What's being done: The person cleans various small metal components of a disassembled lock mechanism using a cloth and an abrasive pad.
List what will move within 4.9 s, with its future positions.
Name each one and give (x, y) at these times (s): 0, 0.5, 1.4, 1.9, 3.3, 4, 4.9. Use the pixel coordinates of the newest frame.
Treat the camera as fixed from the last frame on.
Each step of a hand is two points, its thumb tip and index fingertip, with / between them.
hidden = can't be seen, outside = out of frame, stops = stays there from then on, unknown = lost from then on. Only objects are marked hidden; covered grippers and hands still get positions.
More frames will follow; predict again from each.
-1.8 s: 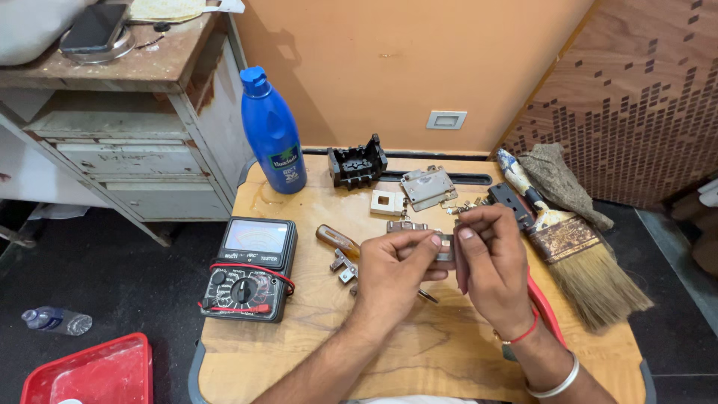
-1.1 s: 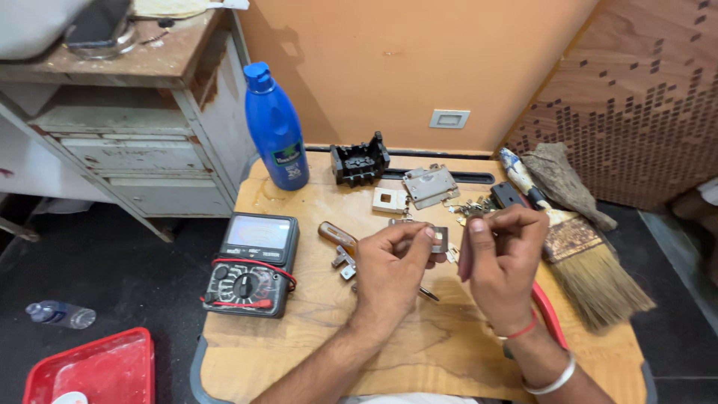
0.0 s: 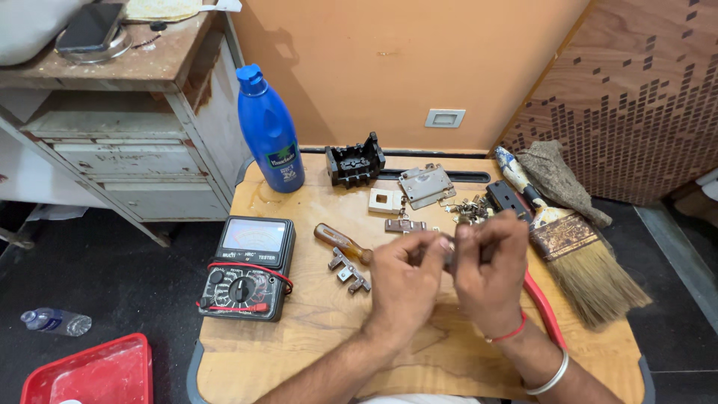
small U-shaped metal piece: (450, 256) (450, 250) (472, 245) (477, 237) (458, 238) (460, 239) (459, 249)
folded maroon sandpaper: hidden hidden (473, 251) hidden hidden (464, 265) (473, 240)
left hand: (444, 242)/(450, 245) (443, 237)/(449, 234) (462, 234)/(466, 227) (468, 238)/(472, 232) (451, 241)/(457, 236) (450, 240)/(455, 229) (450, 243)/(456, 240)
right hand: (463, 228)/(485, 232) (464, 216)/(488, 220) (487, 215)/(517, 218) (495, 219)/(521, 223) (472, 226)/(495, 233) (481, 226)/(504, 232) (478, 245)/(489, 224)

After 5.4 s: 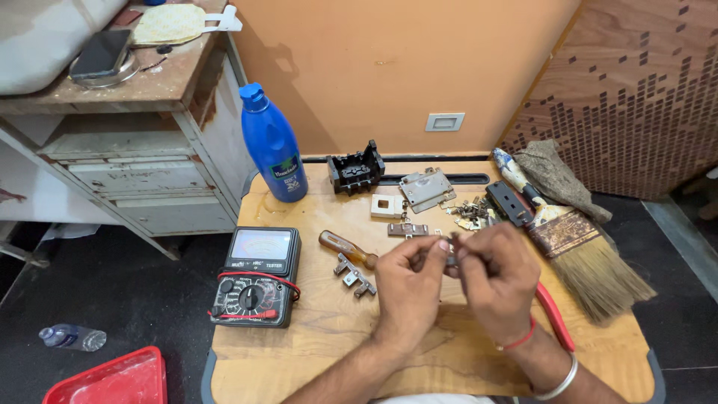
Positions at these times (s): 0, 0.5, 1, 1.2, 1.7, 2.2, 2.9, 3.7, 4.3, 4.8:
small U-shaped metal piece: (451, 257) (447, 246) (454, 260) (455, 257) (449, 251) (446, 257) (451, 261) (447, 250) (444, 244) (459, 254)
folded maroon sandpaper: (459, 244) (460, 244) (458, 237) (465, 239) (479, 241) (452, 235) (459, 241) (457, 249) (454, 254) (471, 235)
right hand: (470, 243)/(471, 245) (471, 250)/(476, 224) (465, 244)/(466, 231) (477, 253)/(474, 229) (490, 254)/(491, 247) (466, 257)/(464, 241) (466, 257)/(466, 239) (461, 258)/(465, 244) (463, 252)/(466, 237) (476, 246)/(479, 230)

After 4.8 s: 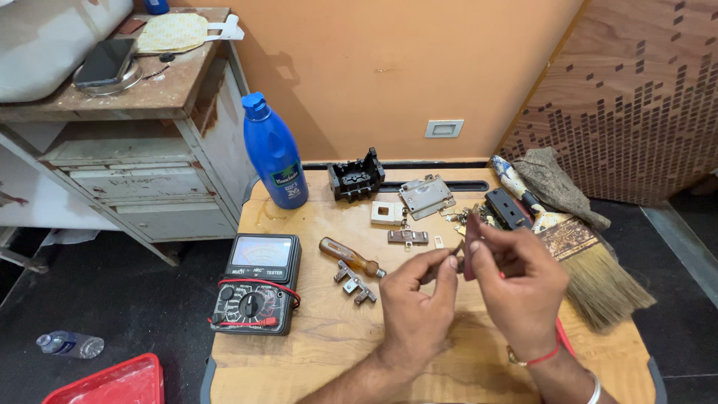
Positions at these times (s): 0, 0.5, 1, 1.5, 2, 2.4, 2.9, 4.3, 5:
small U-shaped metal piece: (459, 258) (448, 248) (457, 264) (446, 256) (452, 252) (450, 255) (450, 242) (452, 259) (451, 258)
folded maroon sandpaper: (471, 239) (459, 255) (470, 240) (456, 254) (463, 249) (463, 257) (454, 273) (461, 241) (457, 243)
left hand: (451, 259)/(451, 247) (441, 256)/(442, 246) (454, 267)/(457, 253) (444, 256)/(450, 246) (449, 263)/(454, 246) (447, 264)/(453, 254) (434, 255)/(441, 257) (455, 262)/(458, 257) (452, 262)/(454, 257)
right hand: (477, 250)/(479, 234) (467, 254)/(474, 237) (472, 249)/(478, 236) (462, 256)/(470, 243) (469, 252)/(472, 235) (472, 261)/(473, 242) (459, 272)/(464, 255) (465, 251)/(467, 235) (464, 260)/(469, 230)

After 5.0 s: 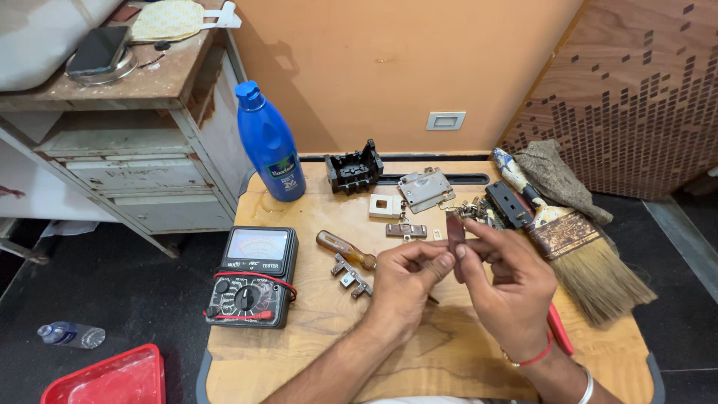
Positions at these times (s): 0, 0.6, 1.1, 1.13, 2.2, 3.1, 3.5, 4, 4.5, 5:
folded maroon sandpaper: (455, 238) (458, 238) (447, 255) (447, 255) (448, 251) (448, 229) (457, 238) (466, 236) (459, 242) (461, 239)
left hand: (451, 257)/(452, 252) (447, 255)/(449, 249) (443, 251)/(446, 245) (444, 253)/(447, 247) (438, 251)/(440, 248) (445, 256)/(445, 254) (439, 251)/(438, 252) (443, 254)/(440, 255) stops
right hand: (462, 256)/(467, 225) (460, 252)/(464, 222) (455, 257)/(461, 226) (456, 256)/(463, 225) (454, 255)/(460, 224) (455, 239)/(458, 210) (463, 247)/(465, 220) (471, 245)/(476, 221) (465, 250)/(468, 225) (466, 247)/(470, 222)

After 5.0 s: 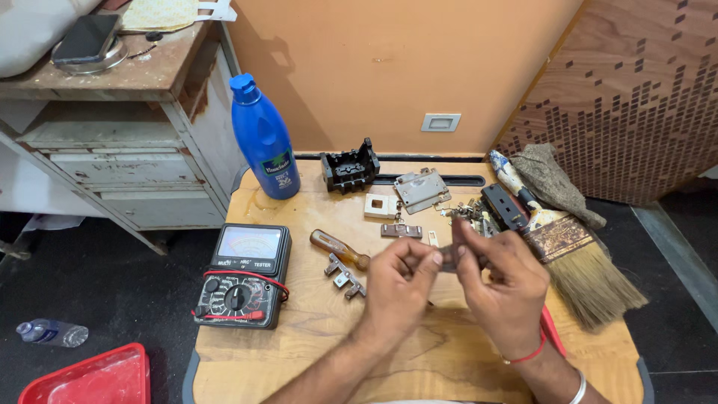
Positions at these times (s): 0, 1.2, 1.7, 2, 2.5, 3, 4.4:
small U-shaped metal piece: (447, 259) (444, 259) (444, 259) (443, 260) (442, 253) (457, 272) (454, 271)
folded maroon sandpaper: (458, 240) (456, 253) (458, 241) (457, 242) (458, 255) (470, 244) (475, 221)
left hand: (437, 256)/(438, 259) (438, 256)/(441, 257) (434, 252)/(437, 253) (430, 259)/(432, 260) (432, 251)/(434, 255) (447, 266)/(448, 270) (444, 272)/(444, 273)
right hand: (462, 248)/(467, 223) (460, 261)/(466, 233) (460, 253)/(466, 229) (462, 252)/(471, 228) (464, 259)/(471, 233) (476, 254)/(482, 229) (482, 230)/(485, 207)

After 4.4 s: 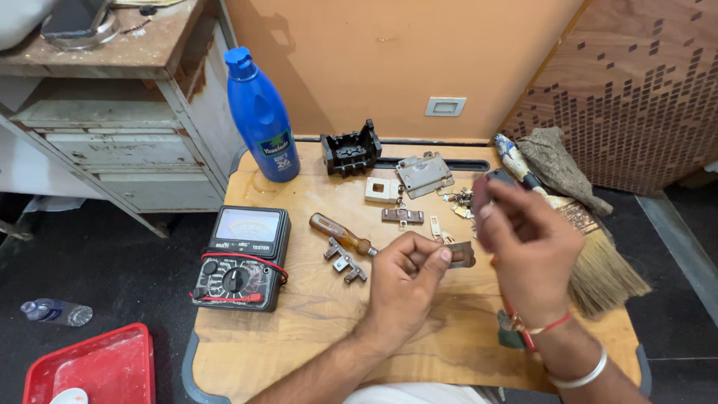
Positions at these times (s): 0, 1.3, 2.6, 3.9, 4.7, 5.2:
small U-shaped metal piece: (458, 255) (471, 252) (440, 258) (457, 281) (439, 232) (456, 224)
folded maroon sandpaper: (481, 204) (471, 219) (456, 241) (467, 267) (469, 273) (469, 273)
grey-brown cloth rag: (559, 167) (559, 167) (559, 167) (559, 167) (559, 167) (632, 167)
left hand: (448, 256)/(448, 257) (458, 248)/(457, 249) (432, 251)/(425, 255) (449, 274)/(442, 275) (426, 230)/(429, 234) (442, 222)/(445, 224)
right hand: (488, 213)/(492, 189) (482, 244)/(486, 249) (460, 236)/(452, 207) (466, 242)/(467, 214) (550, 206)/(544, 189) (640, 171)/(643, 172)

